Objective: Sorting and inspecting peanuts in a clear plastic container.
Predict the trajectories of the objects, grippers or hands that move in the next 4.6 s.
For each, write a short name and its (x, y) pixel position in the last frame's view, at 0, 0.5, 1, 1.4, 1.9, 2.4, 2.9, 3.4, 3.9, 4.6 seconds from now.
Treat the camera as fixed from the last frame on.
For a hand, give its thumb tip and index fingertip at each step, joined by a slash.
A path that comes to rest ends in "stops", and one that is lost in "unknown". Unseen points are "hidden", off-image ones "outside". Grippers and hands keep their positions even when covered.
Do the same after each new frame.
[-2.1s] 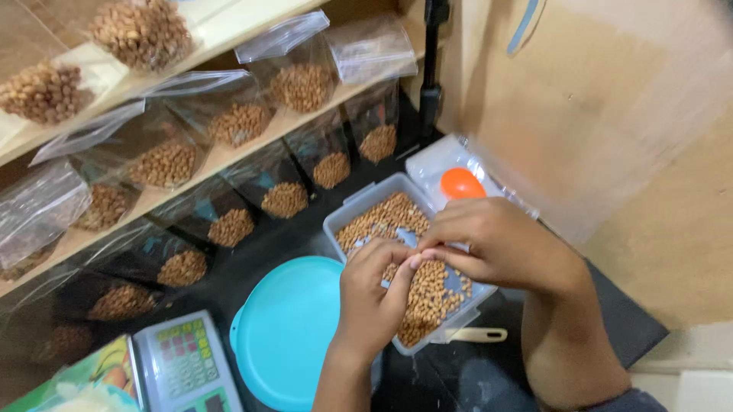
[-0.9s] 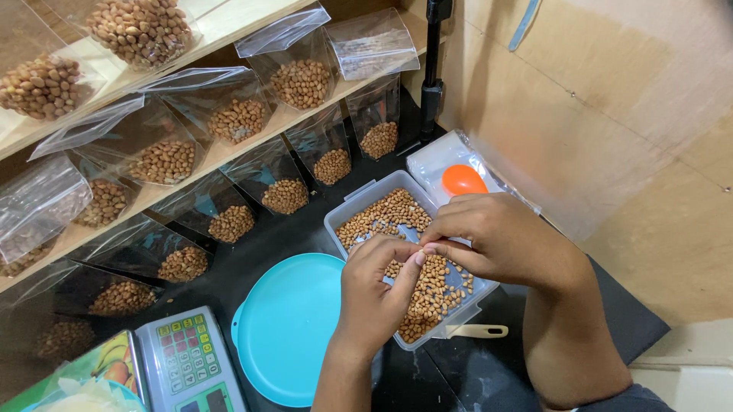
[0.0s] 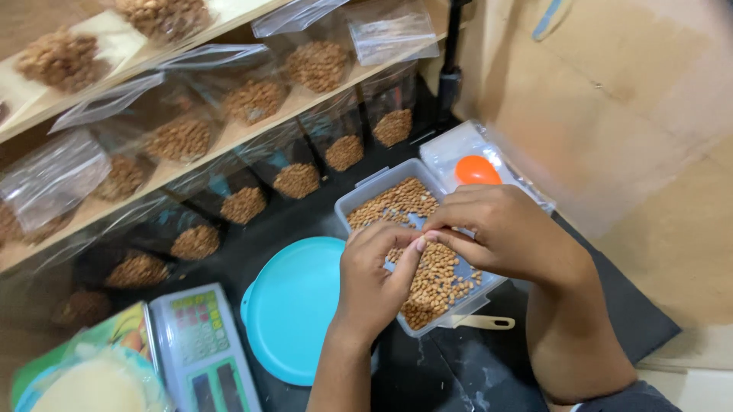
small peanut piece: (424, 237) (319, 300) hidden hidden hidden hidden hidden hidden hidden hidden
left hand: (423, 242)/(419, 243) (316, 300)/(314, 302) (299, 332)/(300, 328) (304, 332)/(302, 323) (319, 338)/(313, 325) (387, 314)/(379, 294) (393, 241)/(385, 224) (375, 246)/(373, 233) (374, 250)/(371, 237) (384, 249)/(381, 235)
right hand: (435, 242)/(432, 231) (327, 301)/(326, 294) (339, 319)/(334, 315) (353, 305)/(346, 296) (384, 299)/(368, 283) (515, 221)/(510, 202) (451, 199)/(443, 187) (399, 246)/(391, 244) (401, 247)/(394, 245) (407, 249)/(407, 246)

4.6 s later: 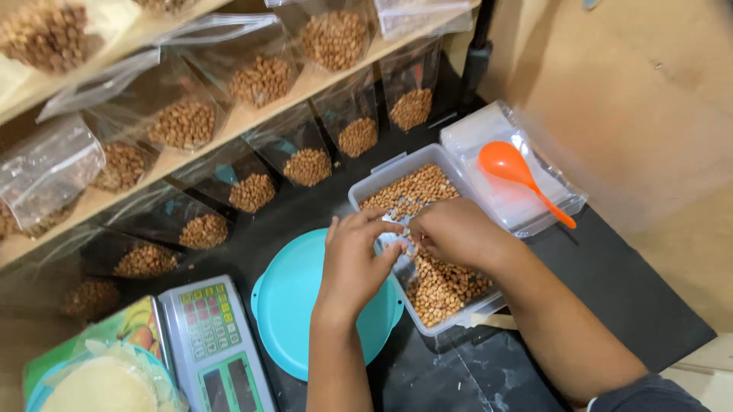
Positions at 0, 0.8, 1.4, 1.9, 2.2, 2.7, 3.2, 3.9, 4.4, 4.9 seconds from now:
small peanut piece: (413, 238) (442, 233) (438, 233) (441, 235) (441, 234) (443, 236) (444, 239) (442, 236) (444, 238) (447, 241)
left hand: (402, 246)/(399, 231) (441, 241)/(440, 228) (436, 238)/(435, 241) (439, 240)/(439, 240) (438, 239)/(437, 240) (439, 241)/(439, 243) (441, 243)/(440, 245) (438, 242)/(438, 242) (441, 246)/(437, 234) (445, 248)/(437, 237)
right hand: (426, 245)/(426, 241) (452, 241)/(453, 226) (450, 243)/(450, 227) (449, 243)/(454, 226) (450, 241)/(452, 226) (456, 240)/(454, 228) (454, 247)/(456, 234) (456, 249)/(456, 234) (454, 243)/(459, 230) (456, 240)/(460, 231)

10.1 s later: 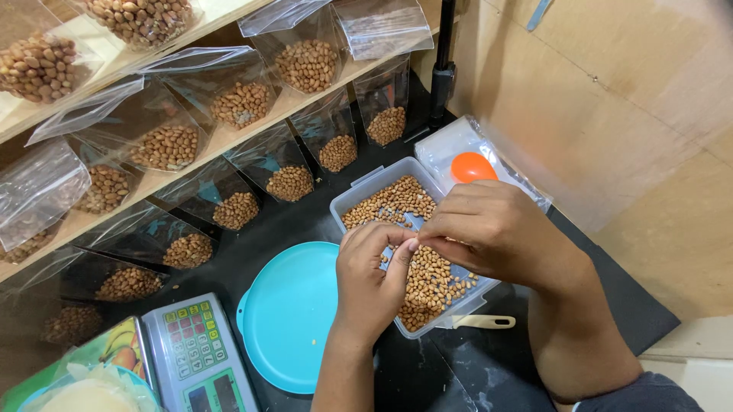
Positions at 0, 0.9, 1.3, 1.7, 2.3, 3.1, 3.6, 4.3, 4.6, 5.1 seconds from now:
small peanut piece: (417, 238) (417, 239) (416, 238) (366, 253) hidden hidden hidden hidden hidden hidden
left hand: (417, 242)/(409, 242) (415, 240)/(412, 238) (415, 239)/(412, 237) (367, 254)/(359, 256) (300, 343)/(296, 345) (324, 337)/(310, 322) (403, 228)/(393, 210) (413, 233)/(396, 198) stops
right hand: (425, 246)/(426, 232) (427, 246)/(426, 232) (424, 243)/(426, 231) (374, 259)/(376, 249) (317, 339)/(313, 335) (354, 303)/(348, 289) (461, 187)/(463, 175) (415, 196)/(413, 196) (409, 205)/(411, 205) (410, 208)/(406, 206)

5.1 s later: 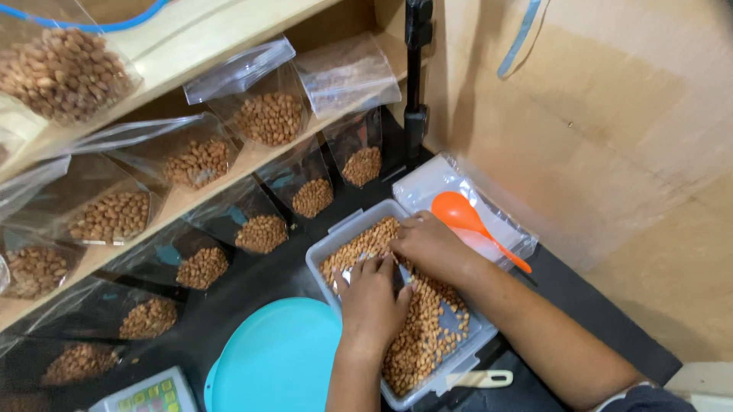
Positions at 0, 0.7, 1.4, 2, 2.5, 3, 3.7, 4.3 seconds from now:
light brown peanut: hidden hidden (406, 259) (431, 321) (414, 318) (403, 314) stops
left hand: (412, 289)/(390, 251) (407, 286)/(384, 254) (413, 306)/(386, 265) (430, 332)/(427, 319) (414, 322)/(411, 309) (407, 321)/(404, 313) stops
right hand: (406, 253)/(401, 250) (419, 248)/(416, 254) (431, 262)/(415, 258) (436, 322)/(428, 312) (424, 318)/(421, 312) (416, 321)/(412, 311) stops

